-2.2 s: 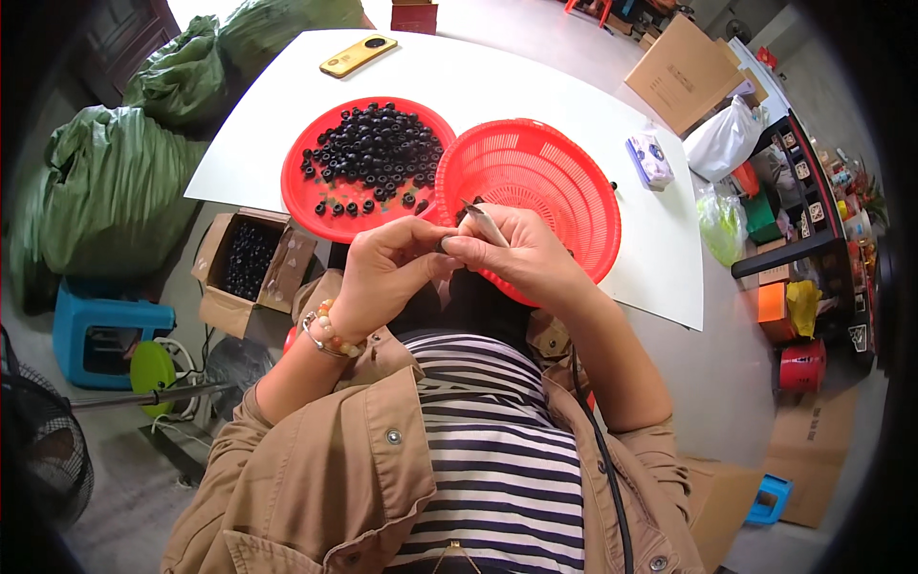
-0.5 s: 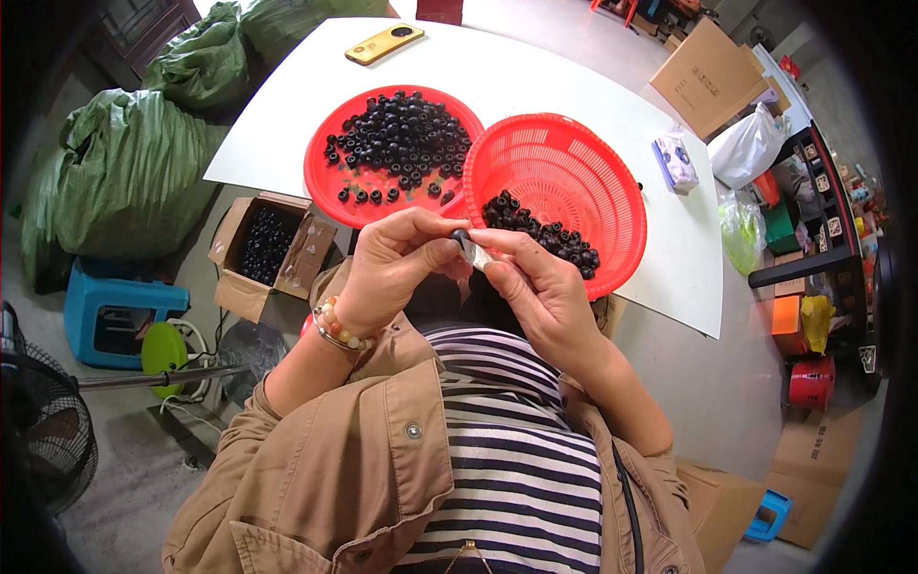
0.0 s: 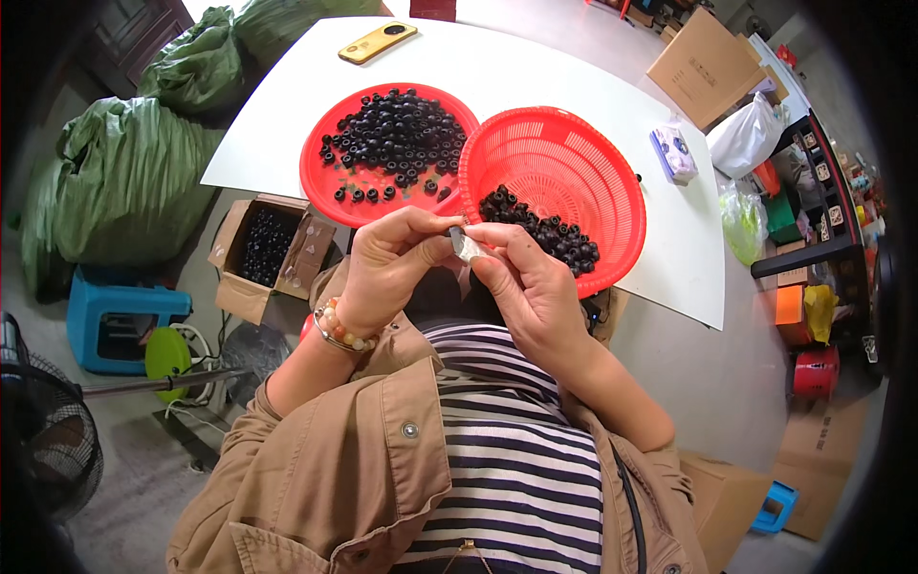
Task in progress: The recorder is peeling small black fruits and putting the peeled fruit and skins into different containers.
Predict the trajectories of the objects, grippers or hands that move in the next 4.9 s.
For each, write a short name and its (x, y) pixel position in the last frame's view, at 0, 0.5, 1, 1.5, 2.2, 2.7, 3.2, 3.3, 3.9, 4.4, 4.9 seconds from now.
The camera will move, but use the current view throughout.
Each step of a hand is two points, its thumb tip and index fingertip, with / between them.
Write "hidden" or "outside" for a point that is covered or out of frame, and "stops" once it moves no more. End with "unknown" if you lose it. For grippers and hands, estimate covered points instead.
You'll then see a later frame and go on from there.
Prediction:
small knife with white-wrapped handle: (466, 247) (497, 226) (490, 225) (478, 255) (472, 263) (471, 263) (474, 259) (474, 259) (475, 258) stops
right hand: (478, 261)/(472, 241) (514, 230)/(487, 235) (493, 242)/(485, 231) (485, 268)/(478, 238) (480, 280)/(474, 238) (479, 281)/(473, 241) (484, 278)/(476, 243) (485, 277)/(474, 243) (484, 274)/(472, 239) stops

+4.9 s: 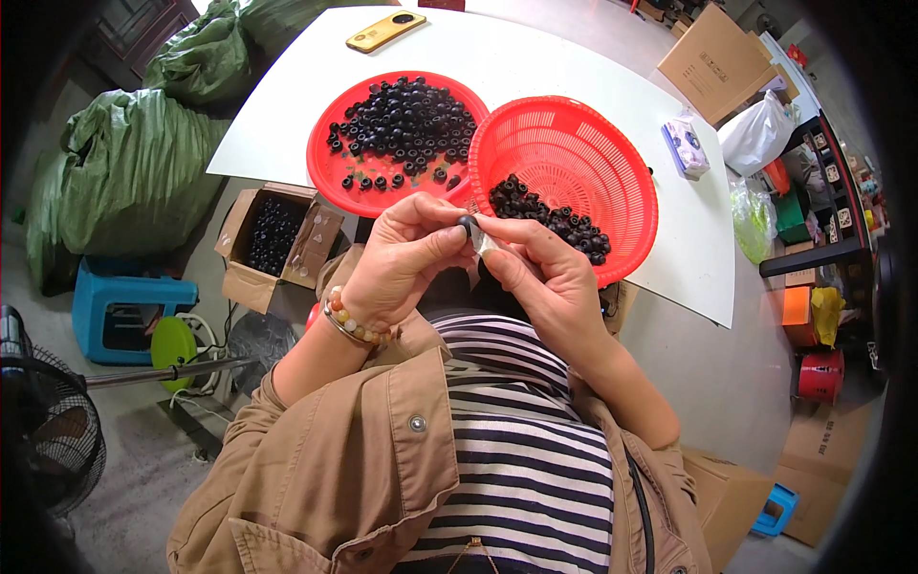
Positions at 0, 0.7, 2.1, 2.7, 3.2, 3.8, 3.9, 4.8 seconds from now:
small knife with white-wrapped handle: (482, 241) (508, 216) (554, 203) (528, 215) (505, 229) (489, 250) (487, 250) (488, 235)
small black fruit: hidden hidden hidden (498, 238) (470, 224) (471, 232) stops
left hand: (454, 228)/(456, 212) (447, 231)/(451, 214) (448, 207)/(444, 202) (495, 251)/(506, 220) (466, 236)/(485, 215) (466, 240)/(478, 221) stops
right hand: (494, 258)/(480, 225) (524, 210)/(490, 217) (552, 209)/(557, 206) (518, 232)/(504, 235) (515, 241)/(507, 203) (506, 267)/(493, 237) (503, 267)/(490, 236) (507, 245)/(488, 234)

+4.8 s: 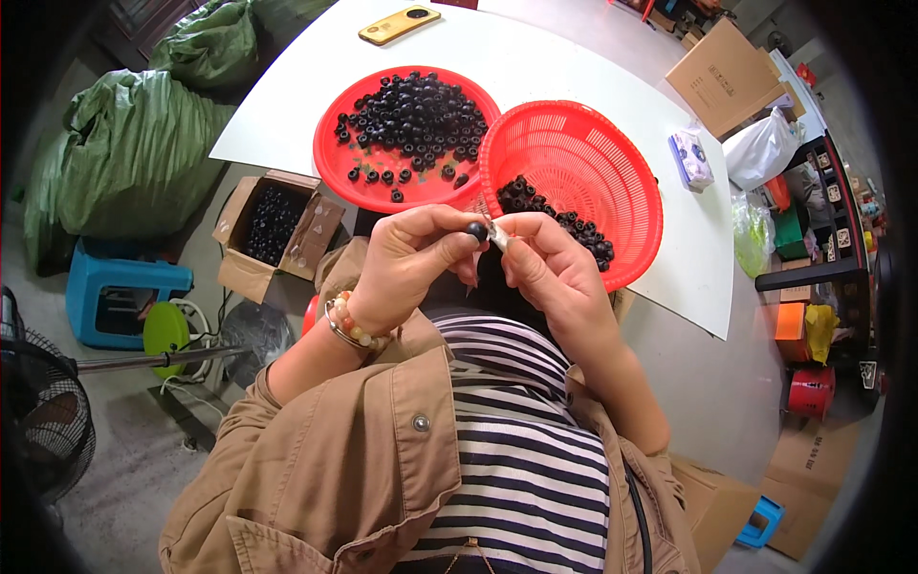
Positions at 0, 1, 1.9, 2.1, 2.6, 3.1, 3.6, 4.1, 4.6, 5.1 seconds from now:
small knife with white-wrapped handle: (496, 235) (561, 205) (538, 203) (532, 202) (507, 235) (494, 255) (496, 246) (490, 250) stops
left hand: (470, 238)/(479, 222) (396, 189)/(390, 181) (448, 219)/(447, 206) (459, 233)/(458, 219) (474, 242)/(483, 222) (468, 241)/(482, 227) (471, 239)/(487, 219) (465, 239)/(480, 219) stops
right hand: (516, 246)/(496, 235) (554, 217)/(554, 207) (553, 220)/(549, 207) (550, 220)/(546, 208) (517, 252)/(522, 223) (495, 267)/(500, 244) (502, 261)/(502, 225) (499, 268)/(496, 237) (498, 268)/(492, 238) (498, 266)/(488, 244)

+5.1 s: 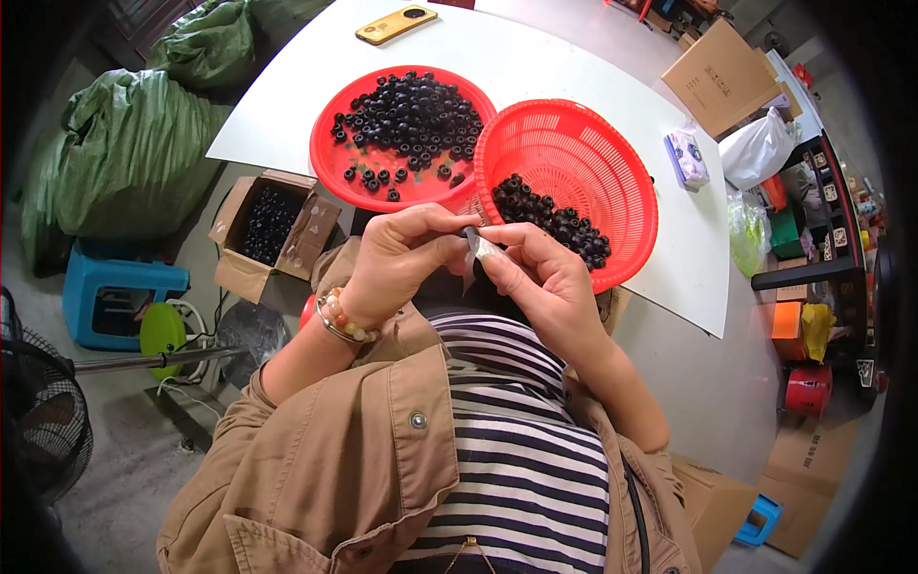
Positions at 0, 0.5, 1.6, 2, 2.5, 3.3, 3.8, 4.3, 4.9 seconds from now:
small knife with white-wrapped handle: (483, 248) (487, 245) (482, 236) (543, 204) (553, 186) (538, 165) (519, 224) (513, 213) (478, 245)
small black fruit: (469, 232) (467, 233) (467, 229) (442, 198) hidden hidden hidden hidden hidden
small black fruit: hidden hidden hidden hidden hidden hidden hidden (479, 241) (461, 227)
left hand: (463, 242)/(474, 222) (463, 240)/(476, 220) (462, 236)/(471, 216) (435, 202)/(444, 181) (403, 182)/(404, 164) (448, 210)/(454, 202) (477, 259)/(484, 233) (472, 249)/(472, 229) (454, 232)/(466, 222)
right hand: (493, 265)/(483, 244) (497, 262)/(483, 239) (494, 250)/(479, 231) (558, 205)/(531, 195) (530, 195)/(528, 185) (514, 179)/(512, 176) (491, 251)/(490, 252) (516, 211)/(484, 222) (488, 267)/(482, 233)

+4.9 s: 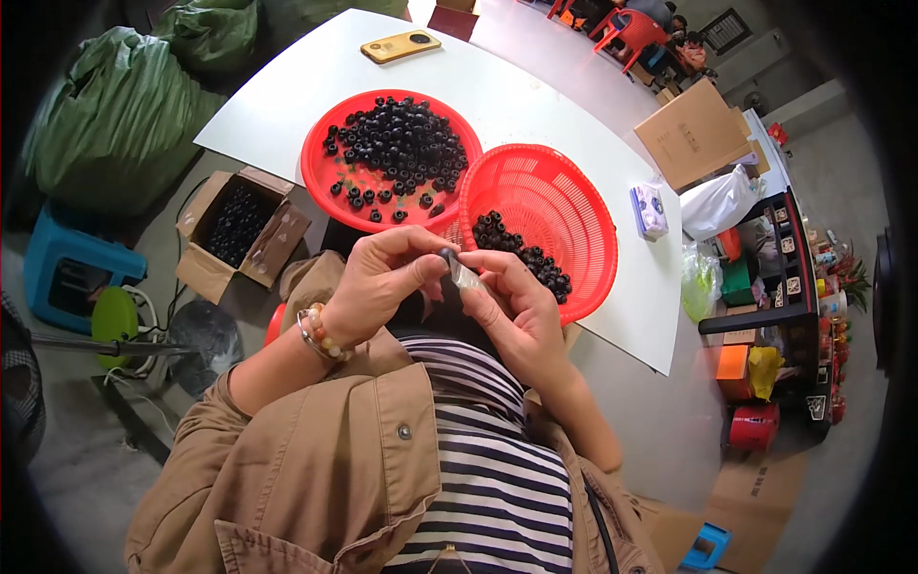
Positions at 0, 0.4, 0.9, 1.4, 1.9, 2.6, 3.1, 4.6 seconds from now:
small knife with white-wrapped handle: (462, 274) (464, 278) (460, 283) (465, 281) (506, 250) (529, 237) (471, 240) (522, 199)
left hand: (440, 259)/(450, 251) (441, 263)/(451, 254) (440, 268)/(448, 260) (443, 272)/(446, 265) (433, 259)/(442, 249) (386, 209)/(384, 198) (425, 259)/(433, 246) (394, 212)/(404, 210)
right hand: (469, 296)/(466, 264) (469, 296)/(465, 264) (469, 300)/(460, 266) (473, 297)/(460, 267) (519, 263)/(499, 241) (521, 244)/(521, 238) (446, 247)/(436, 261) (510, 207)/(505, 205)

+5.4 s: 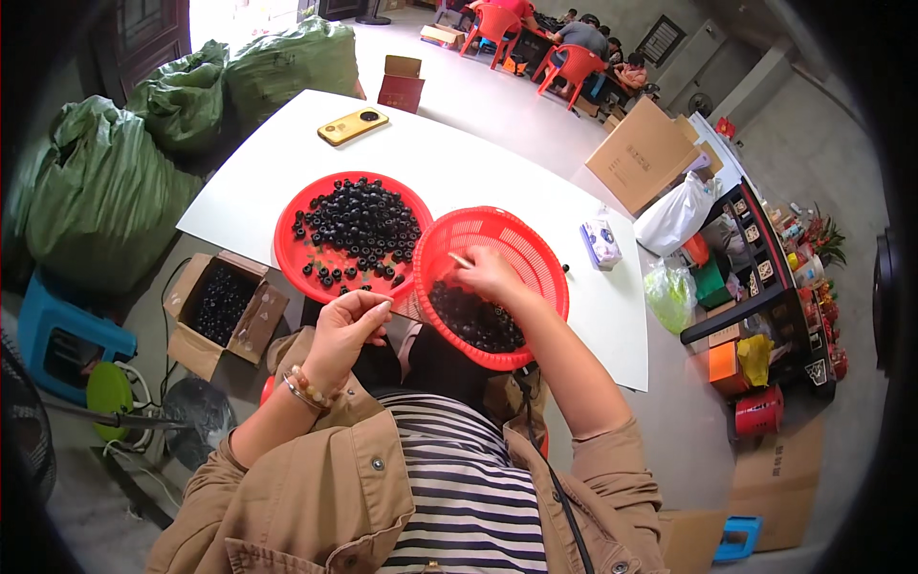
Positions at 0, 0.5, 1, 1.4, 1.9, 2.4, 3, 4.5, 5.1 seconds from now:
small knife with white-wrapped handle: (460, 261) (447, 302) (435, 308) (432, 308) (423, 328) (419, 339) (418, 339) (416, 333) (421, 311)
small black fruit: hidden (423, 337) (414, 336) (408, 333) (399, 321) (403, 325) stops
left hand: (385, 306)/(390, 304) (419, 349)/(420, 316) (410, 344)/(408, 328) (404, 339)/(408, 323) (392, 323)/(399, 312) (398, 329)/(403, 318) (397, 331)/(402, 319) (397, 331)/(397, 319) (400, 332)/(405, 323)
right hand: (451, 277)/(461, 273) (429, 320)/(417, 291) (420, 319)/(405, 309) (418, 313)/(403, 308) (436, 337)/(426, 317) (429, 354)/(421, 330) (429, 356)/(419, 328) (426, 344)/(411, 329) (435, 316)/(419, 317)

